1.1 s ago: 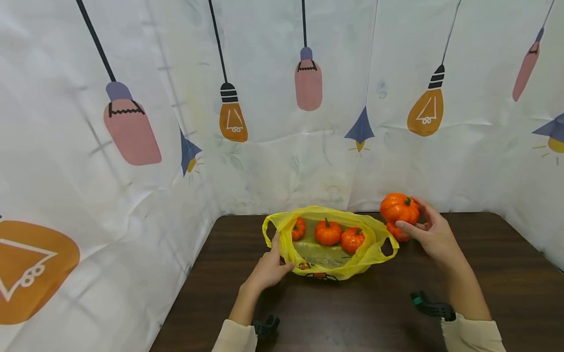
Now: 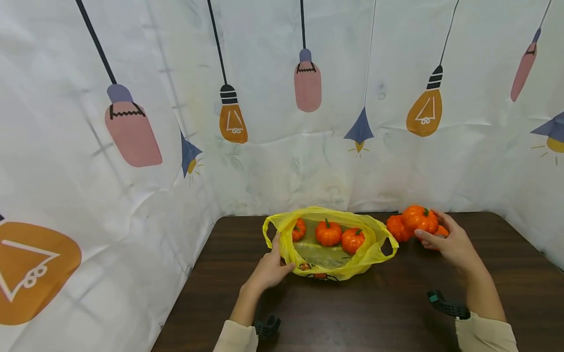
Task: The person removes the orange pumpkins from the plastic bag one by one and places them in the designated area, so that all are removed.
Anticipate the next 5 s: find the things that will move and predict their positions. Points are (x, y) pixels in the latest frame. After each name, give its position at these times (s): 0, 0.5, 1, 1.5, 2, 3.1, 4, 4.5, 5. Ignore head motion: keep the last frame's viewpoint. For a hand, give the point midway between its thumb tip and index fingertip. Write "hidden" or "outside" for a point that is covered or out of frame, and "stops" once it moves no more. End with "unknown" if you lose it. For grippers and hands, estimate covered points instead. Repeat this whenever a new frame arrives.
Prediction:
small orange pumpkin: (420, 221) (414, 231) (411, 239) (409, 245) stops
right hand: (420, 220) (414, 231) (410, 239) (407, 247) (408, 250) (408, 251) (413, 235) (405, 220) (383, 217)

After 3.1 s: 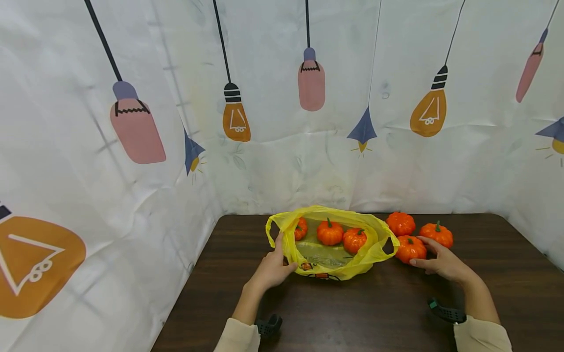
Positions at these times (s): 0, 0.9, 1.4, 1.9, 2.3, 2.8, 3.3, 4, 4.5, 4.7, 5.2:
right hand: (410, 252) (415, 236) (408, 221) (386, 217) (365, 222) (343, 232) (347, 240) (352, 241) (353, 235) (351, 236) (347, 239)

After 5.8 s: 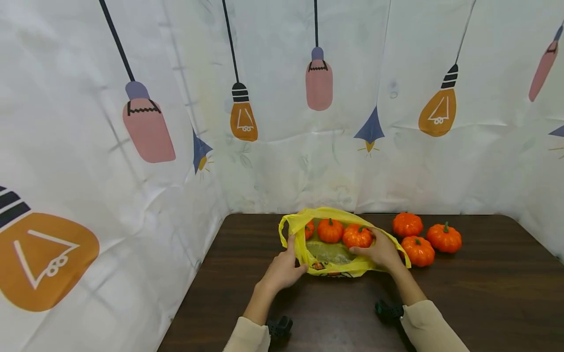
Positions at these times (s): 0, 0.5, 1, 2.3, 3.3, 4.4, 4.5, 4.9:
small orange pumpkin: (358, 238) (361, 237) (392, 218) (437, 212) (451, 224) (468, 241) (467, 243) (465, 255)
right hand: (353, 240) (354, 237) (389, 220) (434, 212) (451, 224) (468, 243) (470, 246) (463, 258)

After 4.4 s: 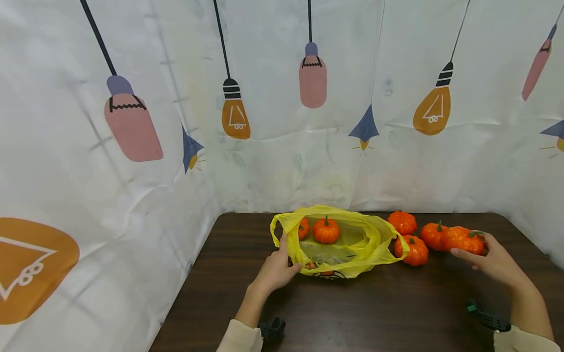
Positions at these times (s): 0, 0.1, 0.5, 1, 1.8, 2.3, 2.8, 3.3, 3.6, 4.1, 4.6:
small orange pumpkin: (463, 242) (462, 244) (460, 256) (451, 258) stops
right hand: (462, 242) (463, 245) (456, 257) (448, 258) (447, 258) (453, 253) (456, 217) (390, 219) (364, 228) (342, 237) (328, 231)

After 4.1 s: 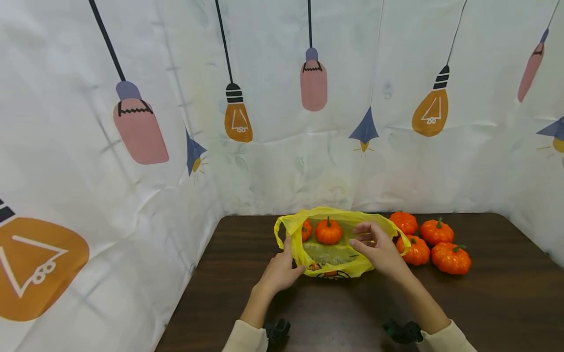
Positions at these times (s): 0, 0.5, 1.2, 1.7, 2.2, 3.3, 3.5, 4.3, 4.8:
small orange pumpkin: (329, 232) (329, 232) (328, 232) (329, 231) (327, 232) (333, 246) (336, 251) (349, 250) (358, 248)
right hand: (345, 236) (331, 231) (322, 228) (321, 231) (320, 232) (325, 247) (329, 252) (343, 250) (353, 247)

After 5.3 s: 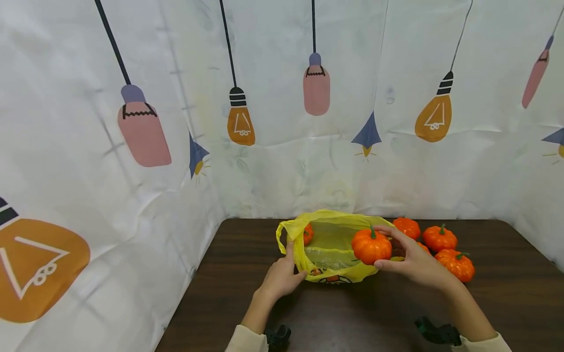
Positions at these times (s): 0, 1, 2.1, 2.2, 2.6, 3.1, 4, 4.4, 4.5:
small orange pumpkin: (372, 246) (403, 231) (447, 225) (452, 224) (464, 227) (477, 233) (484, 249) (480, 252) (480, 253)
right hand: (368, 245) (401, 230) (448, 223) (452, 223) (463, 225) (478, 230) (488, 247) (484, 250) (484, 250)

